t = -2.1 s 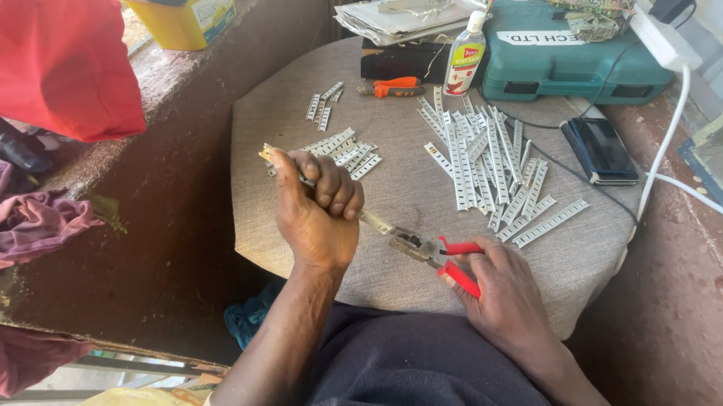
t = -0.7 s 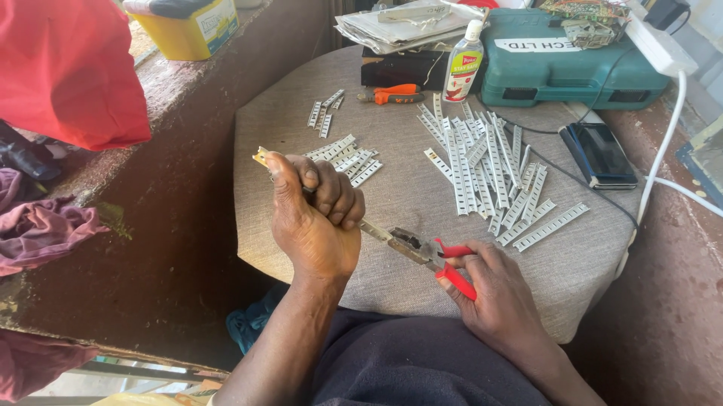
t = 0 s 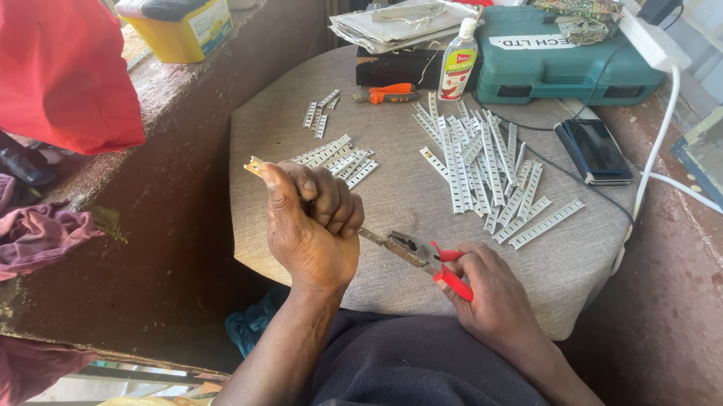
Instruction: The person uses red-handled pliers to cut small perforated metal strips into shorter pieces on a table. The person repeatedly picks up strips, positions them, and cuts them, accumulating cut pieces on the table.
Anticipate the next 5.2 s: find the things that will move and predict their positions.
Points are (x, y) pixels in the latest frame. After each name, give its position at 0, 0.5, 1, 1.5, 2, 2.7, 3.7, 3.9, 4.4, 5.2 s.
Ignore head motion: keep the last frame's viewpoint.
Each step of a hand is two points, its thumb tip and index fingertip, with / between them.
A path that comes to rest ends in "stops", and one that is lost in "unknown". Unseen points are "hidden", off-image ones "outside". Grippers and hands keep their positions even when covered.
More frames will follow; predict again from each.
red-handled pliers: (427, 257) (424, 264) (421, 264) (418, 257) (407, 258) (408, 254) (399, 253) (399, 253) (401, 255) (395, 248)
perforated metal strip with rusty tip: (317, 204) (308, 209) (310, 209) (306, 200) (293, 201) (300, 204) (294, 195) (295, 194) (304, 187) (313, 184)
left hand: (259, 175)/(312, 199) (247, 182)/(302, 209) (257, 176)/(309, 199) (252, 163)/(299, 188) (230, 170)/(282, 191) (239, 173)/(293, 192) (242, 157)/(293, 180) (246, 155)/(299, 178) (257, 143)/(304, 171) (282, 172)/(301, 152)
right hand: (438, 282)/(453, 281) (431, 286)/(434, 259) (436, 291)/(434, 257) (430, 281)/(435, 230) (438, 279)/(437, 229) (441, 277)/(437, 234) (414, 278)/(419, 252) (414, 279)/(419, 252) (415, 281)/(420, 252) (416, 275)/(427, 231)

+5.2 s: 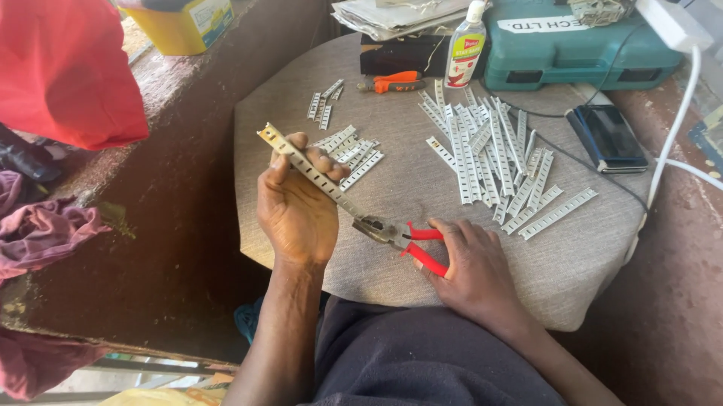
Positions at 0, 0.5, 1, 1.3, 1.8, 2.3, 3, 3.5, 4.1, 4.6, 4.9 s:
red-handled pliers: (396, 237) (398, 234) (399, 233) (399, 233) (400, 233) (405, 237) (412, 237) stops
perforated metal strip with rusty tip: (312, 173) (313, 169) (314, 166) (316, 167) (319, 164) (320, 173) (348, 203) (350, 203) (351, 202) (359, 204) (357, 204)
left hand: (280, 161)/(299, 140) (285, 158)/(311, 142) (301, 168)/(313, 146) (309, 172)/(312, 148) (324, 175)/(344, 161) (319, 173)/(319, 150) (337, 191)/(378, 189) (337, 192)/(381, 194) (339, 191)/(379, 189) (350, 191)/(381, 196) (349, 189)/(378, 193)
right hand: (417, 263)/(429, 219) (417, 262)/(430, 218) (419, 260)/(431, 217) (418, 261)/(431, 217) (422, 263)/(431, 216) (429, 266)/(437, 217) (433, 266)/(445, 219) stops

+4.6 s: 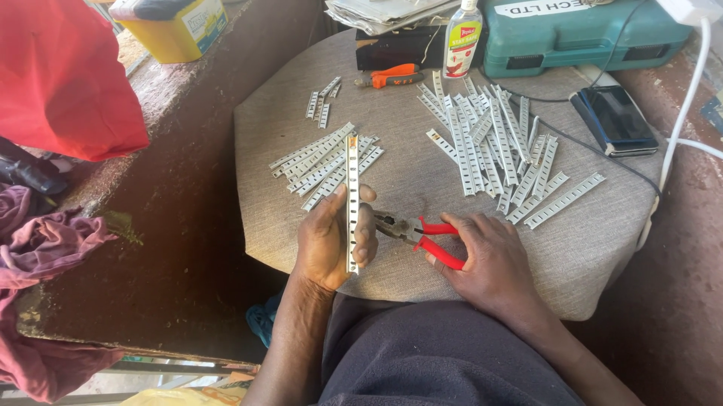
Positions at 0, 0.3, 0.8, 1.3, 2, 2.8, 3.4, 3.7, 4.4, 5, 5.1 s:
red-handled pliers: (411, 231) (410, 231) (410, 232) (411, 231) (411, 231) (455, 218) (444, 223) (443, 227) (443, 241) (441, 246) (438, 248)
perforated metal strip with rusty tip: (352, 203) (349, 203) (346, 204) (354, 207) (362, 219) (373, 222) (382, 227) (384, 231) (385, 240) stops
left hand: (343, 191)/(374, 193) (341, 188)/(371, 191) (327, 182)/(374, 184) (342, 194)/(381, 193) (358, 210)/(375, 192) (375, 206)/(391, 202) (388, 216)/(399, 216) (393, 218)/(404, 217) (398, 231)/(398, 237) (393, 241)/(391, 255) (378, 237)/(390, 252)
right hand: (432, 260)/(442, 213) (430, 259)/(441, 213) (431, 260)/(441, 213) (429, 259)/(441, 213) (430, 259)/(443, 214) (453, 245)/(470, 208) (471, 253)/(465, 206) (466, 251)/(462, 203) (457, 256)/(455, 212) (440, 268)/(456, 221) (436, 273)/(451, 232)

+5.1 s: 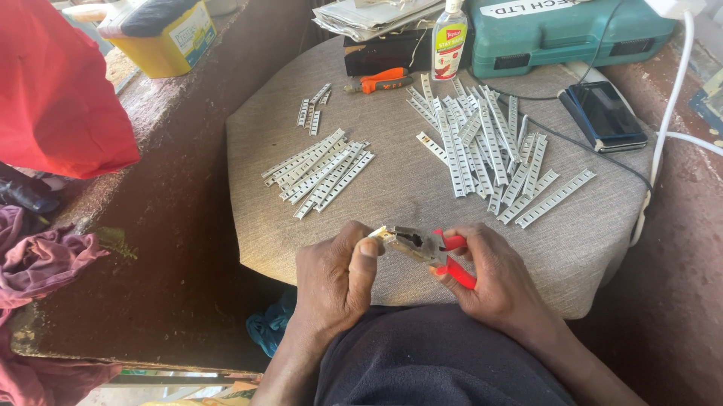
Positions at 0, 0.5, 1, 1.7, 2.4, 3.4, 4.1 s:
red-handled pliers: (430, 248) (424, 257) (425, 260) (487, 236) (586, 229) (572, 213) (542, 216)
perforated metal strip with rusty tip: (361, 245) (359, 246) (361, 247) (341, 227) (330, 175) stops
white perforated metal strip: hidden hidden hidden hidden hidden (410, 174) (399, 198)
left hand: (366, 239)/(381, 254) (362, 244)/(357, 258) (364, 248)/(363, 259) (348, 194)/(357, 200) (443, 187)/(462, 176) (368, 165)/(370, 159) (352, 195)/(354, 187)
right hand: (429, 273)/(443, 232) (438, 284)/(444, 258) (441, 290)/(441, 260) (474, 250)/(473, 233) (534, 240)/(532, 220) (526, 238)/(523, 213) (495, 240)/(496, 216)

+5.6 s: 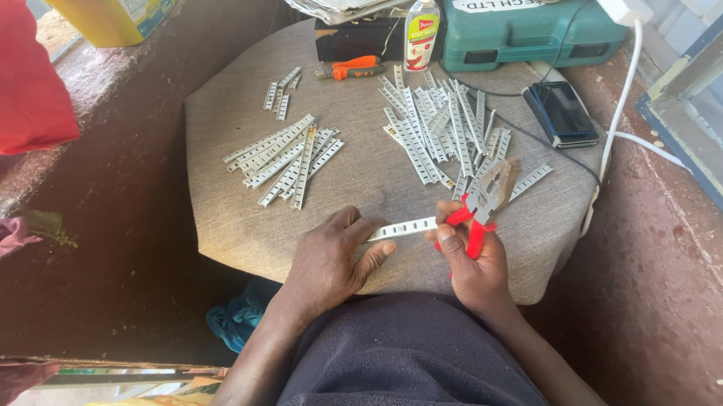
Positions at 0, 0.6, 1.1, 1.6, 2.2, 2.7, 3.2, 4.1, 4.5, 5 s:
red-handled pliers: (480, 206) (455, 237) (462, 239) (440, 235) (440, 232) (429, 237) (426, 243) (431, 251) (432, 248) (435, 253)
white perforated metal strip: (378, 233) (357, 226) (341, 225) (334, 231) (336, 235) (339, 237) (341, 242) (348, 254) stops
left hand: (394, 244)/(387, 225) (361, 229)/(374, 210) (356, 226)/(348, 216) (351, 233)/(348, 223) (352, 236)/(348, 227) (356, 243)/(352, 234) (353, 245)/(349, 237) (381, 262)/(356, 255) (385, 265)/(359, 256) (389, 268)/(364, 259)
right hand: (444, 236)/(440, 220) (458, 261)/(455, 227) (462, 266)/(466, 263) (461, 260)/(475, 255) (462, 257)/(475, 250) (456, 253)/(470, 252) (444, 258)/(469, 248) (441, 268)/(461, 237) (441, 267)/(462, 238) (447, 269)/(458, 243)

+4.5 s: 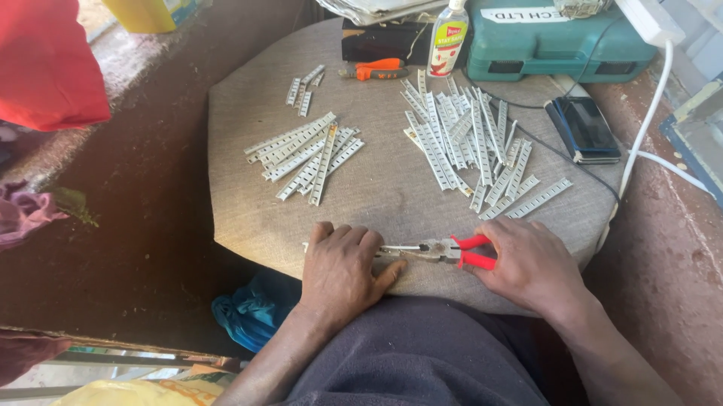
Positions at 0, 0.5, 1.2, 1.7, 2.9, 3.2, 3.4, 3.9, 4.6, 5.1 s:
red-handled pliers: (448, 250) (451, 256) (448, 256) (448, 259) (448, 261) (453, 263) (462, 259) (454, 256) stops
white perforated metal strip: (364, 247) (367, 252) (365, 249) (365, 253) (365, 262) (363, 265) (363, 265) (363, 263) (362, 259) (361, 255)
left hand: (402, 264)/(376, 253) (407, 267)/(382, 256) (395, 258)/(377, 253) (393, 263)/(377, 260) (396, 272)/(368, 271) (392, 274)/(365, 272) (389, 272)/(360, 270) (389, 269)/(366, 272) (386, 265)/(366, 263) (387, 260)/(366, 255)
right hand: (457, 270)/(479, 243) (463, 272)/(475, 248) (464, 273)/(479, 244) (464, 278)/(478, 249) (467, 267)/(471, 219) (477, 263)/(478, 216) (497, 262)/(489, 211) (478, 255)/(484, 218) (470, 260)/(487, 232) (468, 276)/(490, 251)

